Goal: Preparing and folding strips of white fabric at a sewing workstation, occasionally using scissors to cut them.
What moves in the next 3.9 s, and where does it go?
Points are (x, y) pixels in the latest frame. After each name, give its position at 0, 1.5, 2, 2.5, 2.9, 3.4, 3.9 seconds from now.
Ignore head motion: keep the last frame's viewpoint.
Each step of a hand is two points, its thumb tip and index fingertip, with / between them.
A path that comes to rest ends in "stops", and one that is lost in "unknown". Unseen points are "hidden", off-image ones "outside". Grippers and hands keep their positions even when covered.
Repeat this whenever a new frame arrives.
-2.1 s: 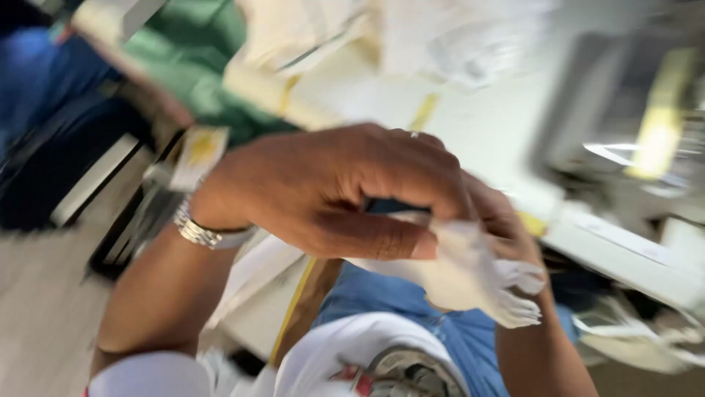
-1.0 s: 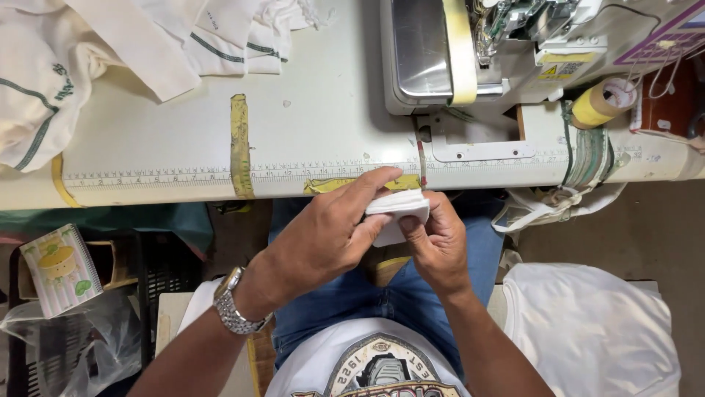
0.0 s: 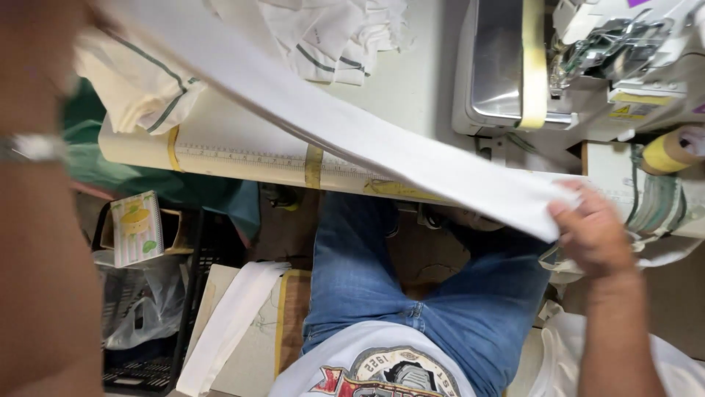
white fabric strip bundle: (325, 121) (324, 163) (356, 146) (307, 144) (311, 149) (309, 148) (301, 146)
black-handled scissors: hidden hidden hidden hidden (423, 279) (411, 253) (412, 225)
left hand: (135, 19)/(129, 30) (189, 138)/(181, 139) (306, 121)/(305, 121) (388, 174)/(391, 163) (392, 171)/(390, 168) (394, 173)/(389, 167) (387, 170)/(390, 170)
right hand: (544, 207)/(545, 189) (554, 209)/(556, 198) outside unknown

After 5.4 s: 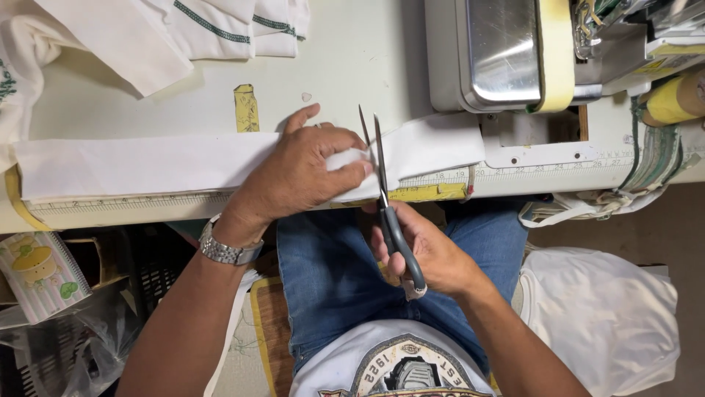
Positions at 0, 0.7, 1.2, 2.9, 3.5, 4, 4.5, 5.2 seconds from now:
white fabric strip bundle: (215, 163) (195, 165) (170, 156) hidden hidden hidden hidden hidden
white fabric strip bundle: (237, 314) (237, 314) (237, 314) (237, 314) (237, 314) outside outside (458, 224)
black-handled scissors: (387, 210) (382, 209) (406, 237) (645, 212) hidden hidden hidden hidden
left hand: (371, 161)/(366, 167) (365, 169)/(368, 174) (287, 96)/(309, 107) (357, 272)/(360, 259) outside outside outside (470, 305)/(446, 236)
right hand: (378, 259)/(365, 219) (398, 263)/(373, 224) (400, 279)/(393, 229) (616, 156)/(608, 162) unknown

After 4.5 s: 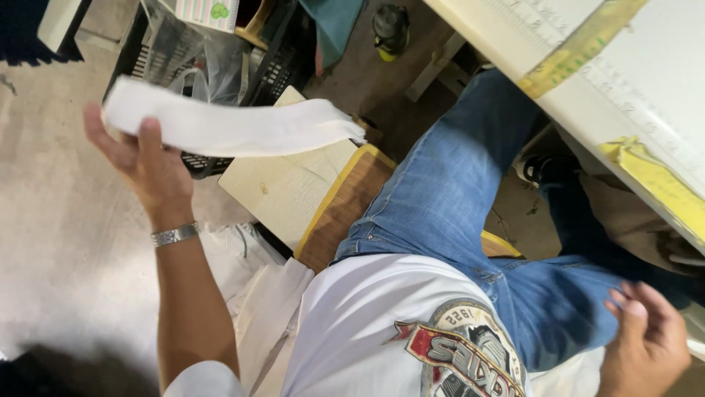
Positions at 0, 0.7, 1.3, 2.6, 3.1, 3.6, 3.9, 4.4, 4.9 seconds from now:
white fabric strip bundle: (231, 125) (646, 272) (674, 305) (630, 281) outside outside (623, 262) (625, 267) (618, 259)
thin white fabric strip bundle: hidden hidden hidden hidden hidden (433, 132) (484, 162) stops
left hand: (152, 116)/(91, 110) (674, 344)/outside outside outside outside (374, 86)/(359, 61) (525, 203)/(541, 164) (691, 286)/outside (670, 270)/(686, 265)
right hand: (638, 299)/(645, 286) outside/(687, 290) (685, 352)/outside (674, 322)/(704, 338) unknown

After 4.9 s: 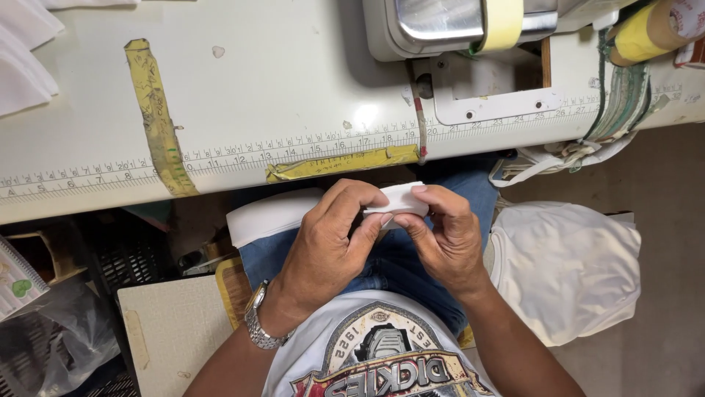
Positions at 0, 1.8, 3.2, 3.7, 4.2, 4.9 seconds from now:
white fabric strip bundle: (397, 202) (176, 86) (206, 123) (252, 125) (187, 134) (179, 140)
black-handled scissors: hidden hidden hidden hidden (604, 233) (341, 242)
right hand: (402, 222)/(423, 194) (482, 166)/(483, 136) (472, 158)/(474, 138) outside (616, 261)/(590, 226) (390, 305)/(365, 250)

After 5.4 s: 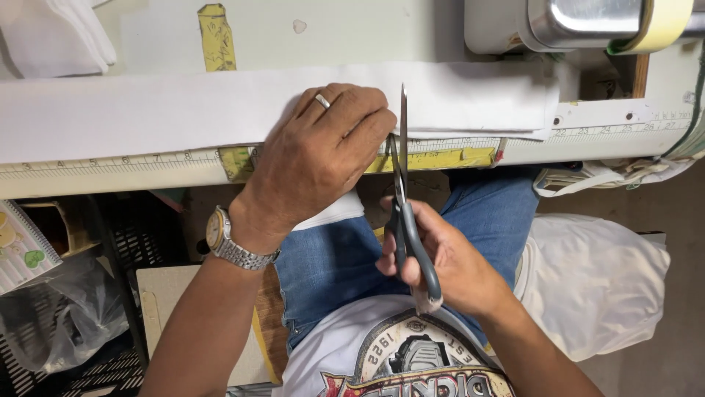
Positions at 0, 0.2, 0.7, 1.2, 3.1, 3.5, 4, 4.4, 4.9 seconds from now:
white fabric strip bundle: (242, 110) (238, 109) (226, 108) (168, 109) hidden hidden hidden hidden hidden
thin white fabric strip bundle: (336, 211) (336, 211) (336, 211) (336, 211) (336, 211) (336, 211) (336, 211) (336, 211) (300, 208)
black-handled scissors: (403, 207) (400, 184) (406, 187) (402, 197) hidden hidden hidden hidden hidden
short white fabric offcut stack: hidden hidden hidden hidden (418, 113) (392, 111) (648, 174) hidden hidden
left hand: (371, 109)/(378, 127) (376, 116)/(385, 129) (375, 125)/(385, 133) (388, 113)/(375, 84) unknown
right hand: (400, 275)/(385, 205) (387, 239)/(378, 186) (399, 229)/(385, 188) (398, 256)/(378, 204) unknown

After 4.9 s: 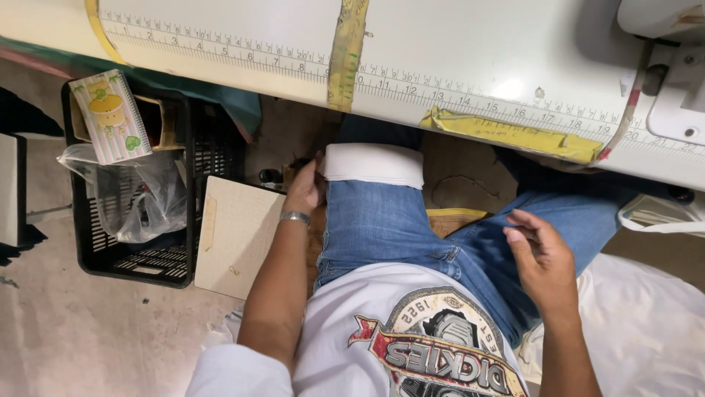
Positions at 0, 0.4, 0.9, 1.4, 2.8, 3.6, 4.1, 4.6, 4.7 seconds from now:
thin white fabric strip bundle: (372, 165) (349, 166) (495, 205) (499, 204) (506, 198) (510, 192) (498, 190) (504, 191) (510, 193)
left hand: (318, 150)/(319, 151) (335, 176)/(301, 123) (504, 234)/(515, 165) (502, 197)/(515, 146) (503, 203)/(530, 159) (512, 202)/(539, 159) (507, 195)/(513, 144) (492, 172)/(494, 139) (498, 177)/(506, 144)
right hand: (513, 233)/(516, 212) (435, 215)/(436, 178) (517, 231)/(549, 195) (533, 236)/(532, 233) (524, 212)/(529, 208) (528, 197)/(543, 179) (527, 195)/(537, 188) (539, 210)/(542, 210) (546, 211)/(545, 208)

